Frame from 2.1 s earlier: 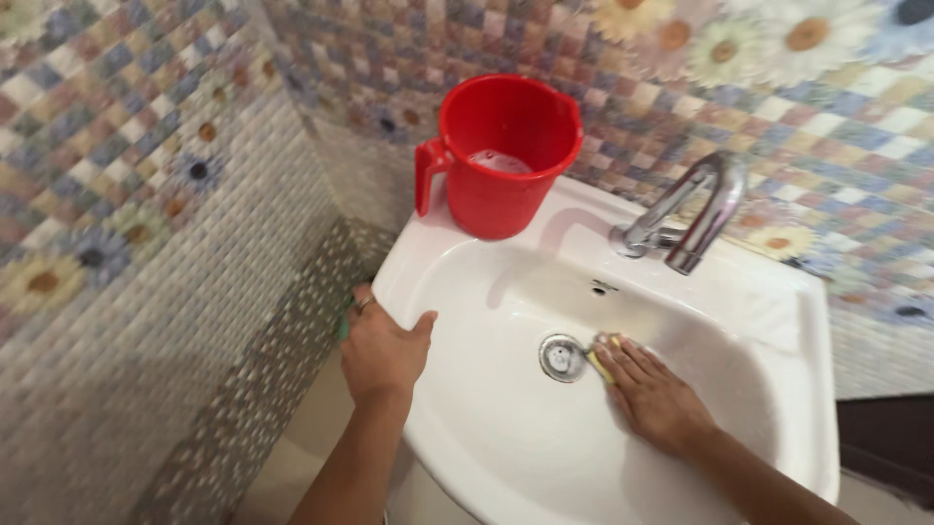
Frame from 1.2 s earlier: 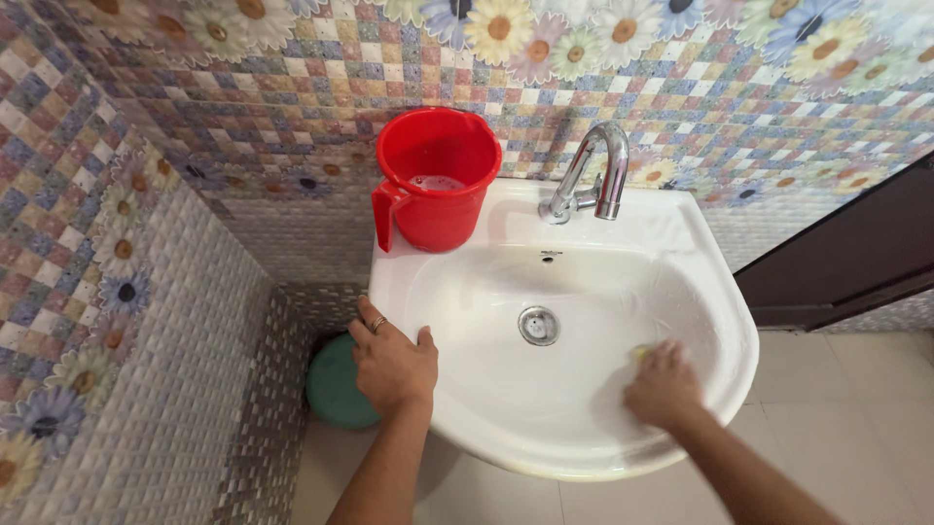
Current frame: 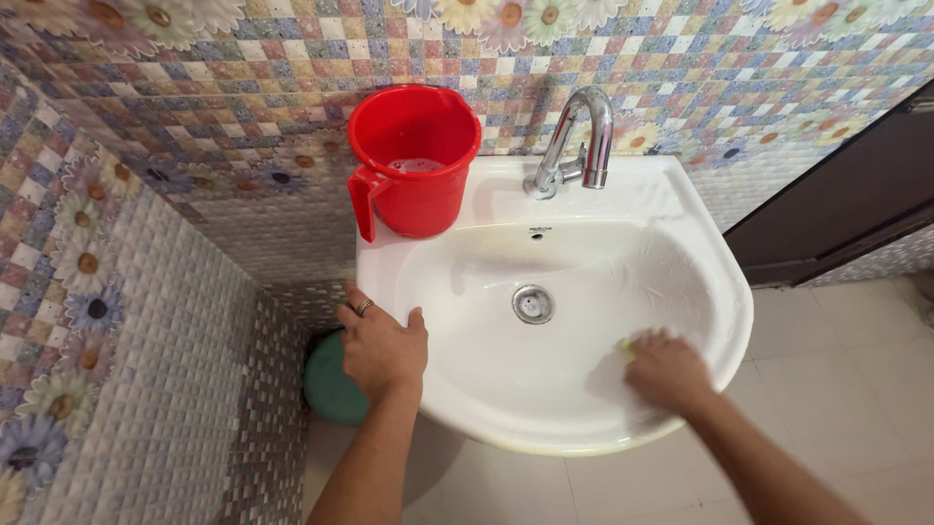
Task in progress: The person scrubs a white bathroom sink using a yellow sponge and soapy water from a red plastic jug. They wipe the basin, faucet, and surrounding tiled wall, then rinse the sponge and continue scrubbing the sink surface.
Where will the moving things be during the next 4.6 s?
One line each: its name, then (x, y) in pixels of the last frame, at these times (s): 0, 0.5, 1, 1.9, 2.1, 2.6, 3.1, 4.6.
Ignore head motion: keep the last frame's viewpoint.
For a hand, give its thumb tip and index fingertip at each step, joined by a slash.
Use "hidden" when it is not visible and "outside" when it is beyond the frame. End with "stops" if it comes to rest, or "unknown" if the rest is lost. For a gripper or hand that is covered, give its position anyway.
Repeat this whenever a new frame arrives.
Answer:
yellow sponge: (629, 347) (623, 385) (505, 397) (561, 400) (436, 361) (451, 374) (469, 390) (422, 343)
left hand: (419, 314)/(346, 288) (419, 311)/(345, 284) (417, 307)/(347, 286) (413, 303)/(345, 283) (415, 304)/(347, 283) (419, 299)/(349, 266) (415, 289)/(344, 248) (413, 284)/(343, 241)
right hand: (623, 382)/(619, 366) (617, 383)/(624, 385) (522, 412)/(528, 403) (566, 398)/(568, 389) (450, 395)/(458, 382) (440, 437)/(464, 375) (457, 449)/(470, 376) (415, 370)/(436, 359)

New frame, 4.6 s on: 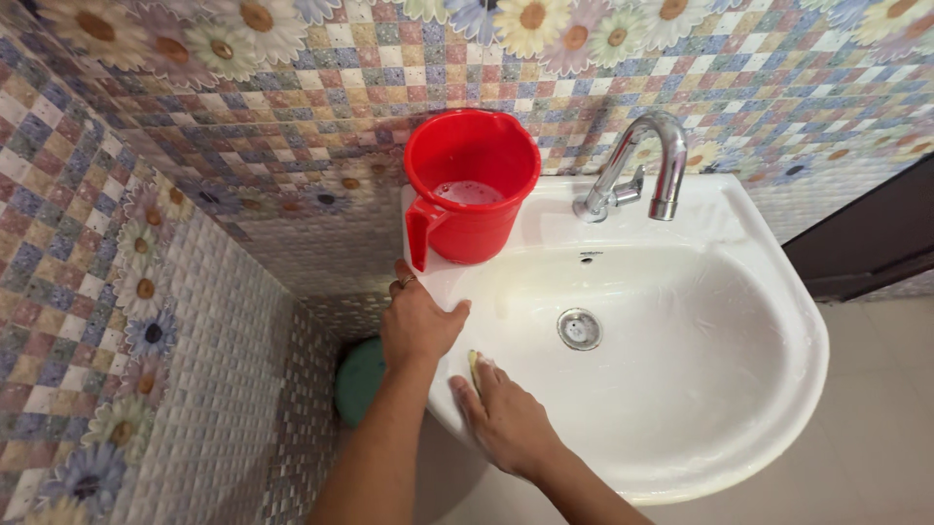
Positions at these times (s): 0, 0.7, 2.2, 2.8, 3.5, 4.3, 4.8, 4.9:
yellow sponge: (476, 366) (480, 351) (735, 360) (745, 263) (722, 204) (729, 238) (708, 204) (717, 231)
left hand: (467, 305)/(393, 261) (469, 304)/(395, 261) (545, 388)/(523, 353) (753, 388)/(715, 364) (733, 273)/(711, 226) (696, 294)/(707, 208) stops
right hand: (472, 396)/(489, 381) (499, 380)/(498, 352) (734, 376)/(723, 365) (750, 287)/(744, 254) (727, 224)/(726, 196) (719, 244)/(724, 243) (700, 200)/(690, 221) (705, 225)/(688, 241)

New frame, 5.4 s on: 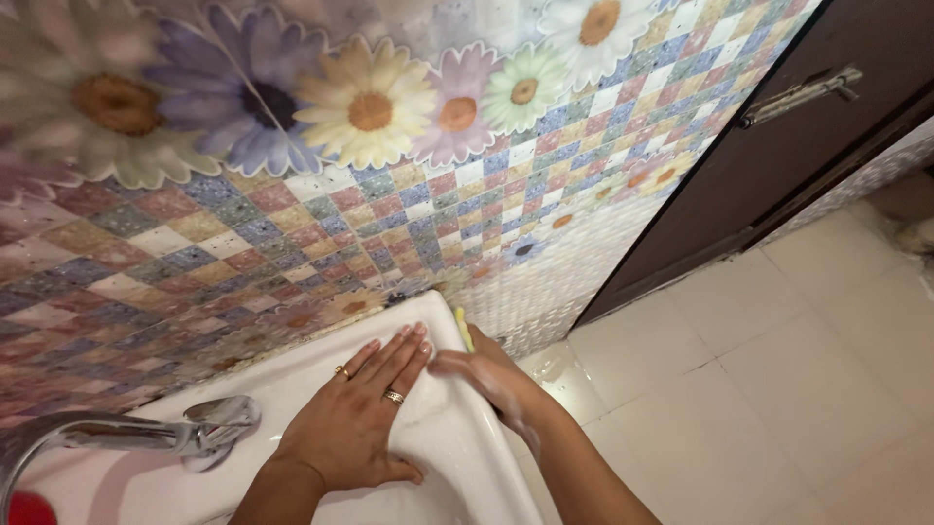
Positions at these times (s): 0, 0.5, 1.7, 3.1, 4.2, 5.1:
yellow sponge: (464, 330) (462, 322) (430, 299) (497, 390) (482, 340) (539, 445)
right hand: (435, 370)/(445, 350) (433, 367)/(427, 356) (437, 318)/(433, 302) (474, 392)/(492, 377) (457, 373)/(453, 342) (499, 471)/(500, 421)

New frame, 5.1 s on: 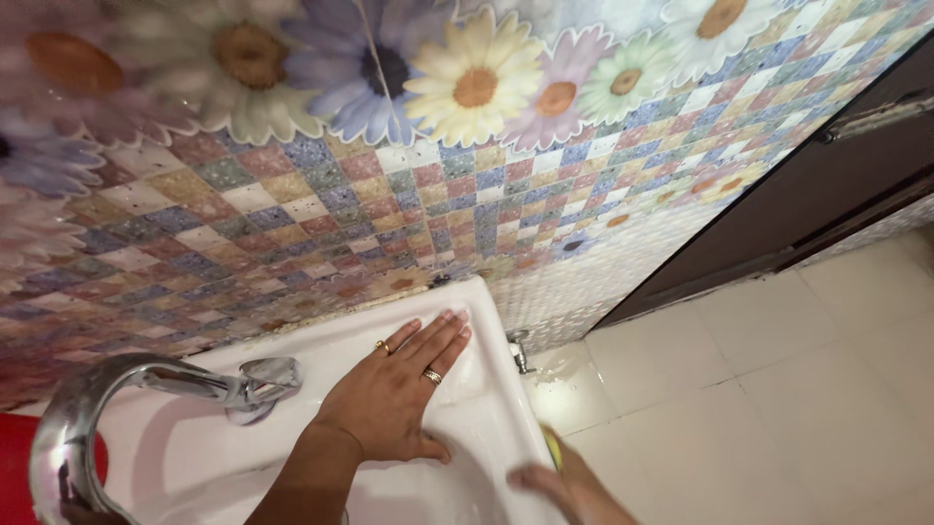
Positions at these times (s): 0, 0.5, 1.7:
yellow sponge: (552, 445) (506, 313) outside
left hand: (451, 465)/(468, 326) (447, 457)/(471, 324) outside
right hand: (510, 464)/(513, 416) (476, 331)/(461, 330) outside

